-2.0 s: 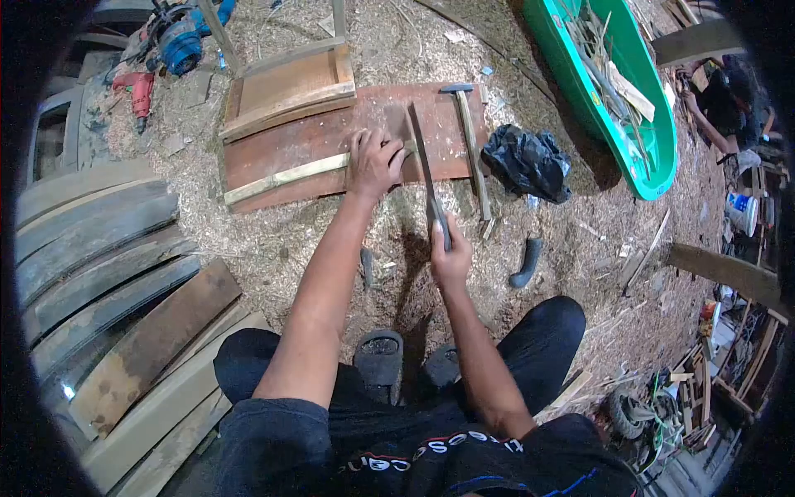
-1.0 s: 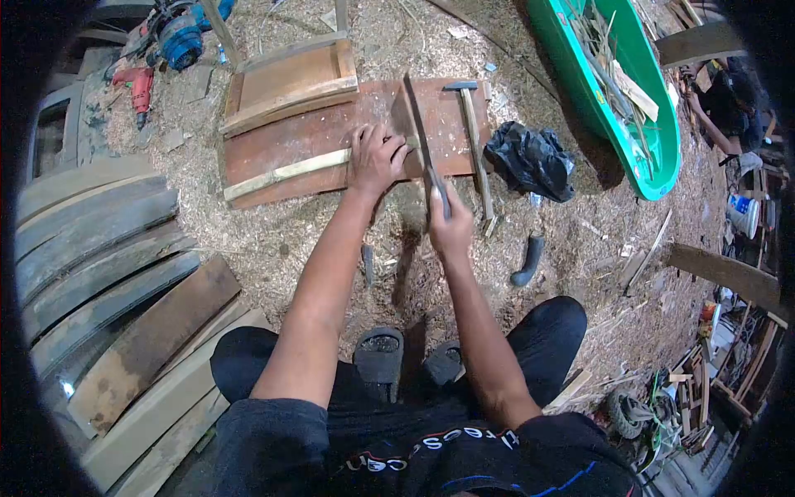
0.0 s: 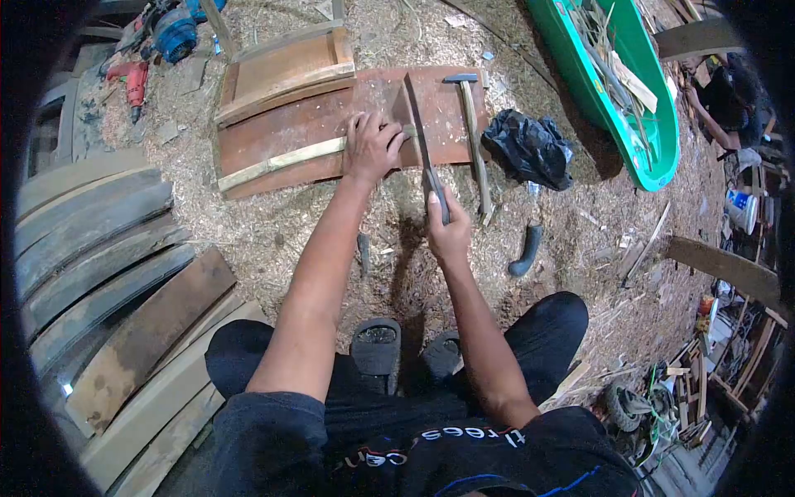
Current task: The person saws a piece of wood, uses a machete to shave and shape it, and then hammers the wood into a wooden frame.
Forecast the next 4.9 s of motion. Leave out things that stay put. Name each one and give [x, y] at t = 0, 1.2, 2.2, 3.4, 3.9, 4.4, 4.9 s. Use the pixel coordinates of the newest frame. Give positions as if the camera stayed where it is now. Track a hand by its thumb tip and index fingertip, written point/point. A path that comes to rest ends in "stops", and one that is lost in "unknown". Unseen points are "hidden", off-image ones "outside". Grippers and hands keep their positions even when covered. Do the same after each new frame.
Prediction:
hand saw: [426, 155] [441, 161] [438, 166] [430, 175] [418, 142] [426, 155] [440, 165]
right hand: [434, 198]/[440, 182] [483, 182]/[477, 202] [479, 194]/[460, 196] [431, 223]/[428, 228] [420, 195]/[425, 204] [427, 204]/[429, 214] [438, 213]/[440, 224]

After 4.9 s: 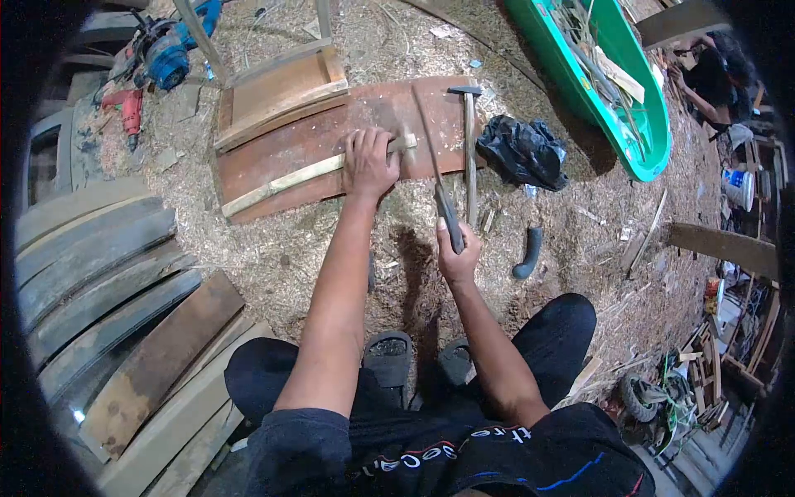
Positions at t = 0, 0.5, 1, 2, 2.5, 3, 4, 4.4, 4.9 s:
pale curved wood strip: [318, 168] [317, 168] [372, 146] [400, 132] stops
hand saw: [437, 176] [493, 122] [529, 135] [503, 136] [497, 137] [492, 140] [494, 146] [494, 157] [496, 152]
left hand: [396, 151]/[390, 138] [401, 149]/[393, 139] [458, 146]/[453, 135] [484, 124]/[477, 116] [479, 126]/[475, 116] stops
right hand: [439, 223]/[442, 234] [474, 168]/[485, 169] [511, 186]/[520, 178] [516, 177]/[502, 191] [513, 182]/[503, 199] [511, 188]/[504, 207] [511, 186]/[505, 206] [510, 201]/[503, 221] [513, 196]/[506, 216]

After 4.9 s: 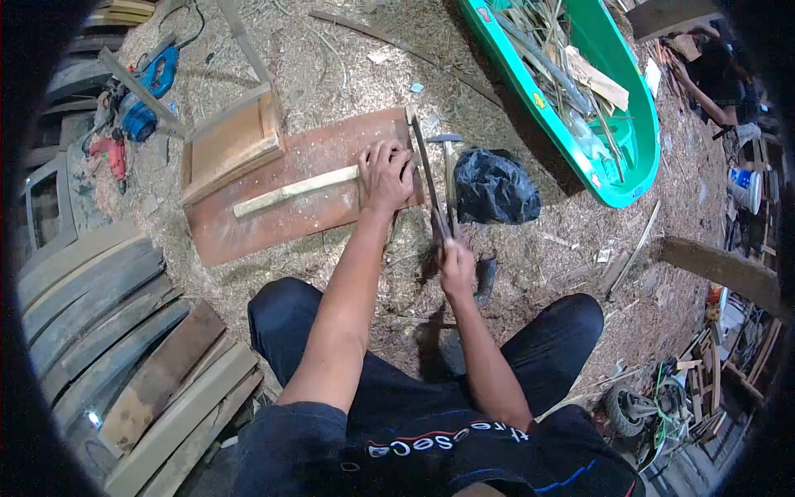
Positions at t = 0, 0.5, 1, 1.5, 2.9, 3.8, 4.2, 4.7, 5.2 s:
hand saw: [431, 191] [427, 164] [429, 174] [434, 191] [429, 177] [426, 166] [431, 172] [434, 189] [430, 166]
right hand: [447, 238]/[442, 257] [446, 212]/[440, 233] [448, 223]/[442, 244] [450, 234]/[443, 256] [450, 222]/[444, 246] [442, 215]/[437, 237] [449, 216]/[448, 239] [454, 237]/[449, 261] [445, 214]/[442, 236]

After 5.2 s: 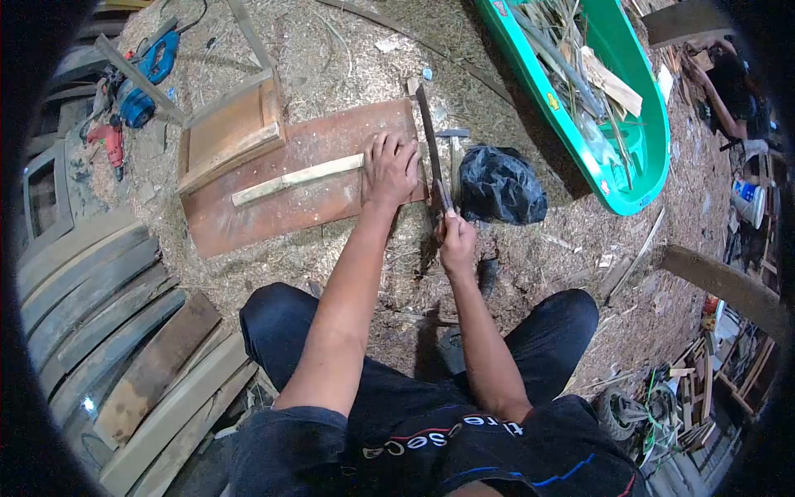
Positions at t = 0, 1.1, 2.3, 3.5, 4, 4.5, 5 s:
pale curved wood strip: [324, 169] [335, 162] [336, 205] [330, 224] [308, 206] [298, 203] [299, 207]
hand saw: [435, 162] [458, 144] [490, 159] stops
black-handled machete: [488, 271] [488, 271] [488, 271] [489, 271] [537, 281] [578, 303] [437, 187]
black plastic bag: [502, 184] [502, 184] [502, 184] [502, 184] [502, 184] [540, 183] [553, 205]
left hand: [416, 155]/[413, 144] [418, 158]/[412, 140] [435, 184]/[429, 169] [409, 213]/[414, 199] [387, 184]/[385, 174] [375, 172]/[374, 165] [378, 178]/[378, 169]
right hand: [449, 213]/[444, 235] [464, 180]/[466, 191] [468, 210]/[471, 203] [479, 276]/[497, 273] [527, 284]/[537, 292] [576, 349]/[591, 345] [429, 237]/[439, 237]

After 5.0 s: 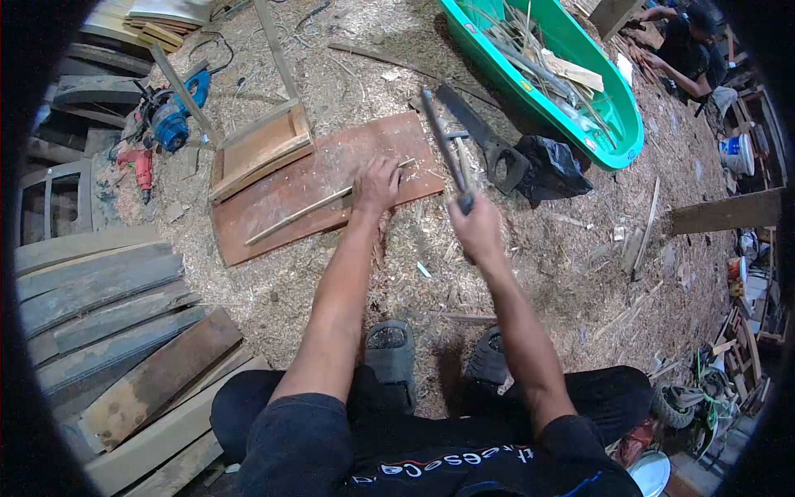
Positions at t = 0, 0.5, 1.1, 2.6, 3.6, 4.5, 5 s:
pale curved wood strip: [329, 199] [325, 200] [325, 199] [312, 209] [343, 200] [332, 190] [330, 191]
black-handled machete: [450, 159] [412, 156] [410, 154] [415, 162] [456, 171] [426, 173] [424, 165]
left hand: [399, 170]/[398, 162] [396, 170]/[395, 164] [399, 168]/[397, 161] [454, 89]/[444, 54] [411, 174]/[407, 165] [403, 167]/[402, 161] [398, 169]/[398, 165]
right hand: [451, 203]/[459, 206] [423, 200]/[432, 192] [420, 201]/[435, 189] [426, 205]/[438, 193] [452, 201]/[461, 206] [431, 216]/[443, 215] [429, 211]/[440, 212]

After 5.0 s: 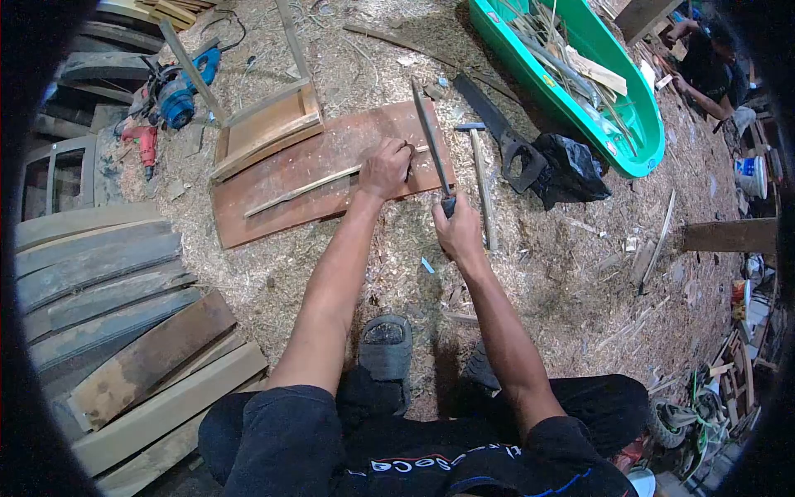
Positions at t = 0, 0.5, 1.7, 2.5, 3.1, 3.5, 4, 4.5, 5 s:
pale curved wood strip: [334, 176] [335, 174] [353, 175] [354, 132] [358, 130] [357, 129] [354, 129] [351, 134] [349, 133]
hand saw: [502, 132] [502, 132] [502, 132] [491, 101] [454, 124] [454, 128] [450, 127] [447, 124] [447, 118]
black-handled machete: [436, 155] [438, 154] [505, 187] [496, 164] stops
left hand: [408, 158]/[408, 153] [409, 157]/[408, 152] [429, 161]/[424, 148] [430, 119]/[426, 106] [437, 121]/[435, 111] [436, 119]/[435, 111] [436, 118]/[434, 111] [414, 99]/[408, 95] [414, 96]/[406, 102]
right hand: [437, 204]/[449, 206] [439, 203]/[452, 203] [510, 203]/[529, 195] [505, 131]/[503, 137] [481, 159]/[474, 176] [475, 160]/[476, 183] [467, 158]/[465, 180] [467, 158]/[468, 181] [467, 151]/[463, 170]

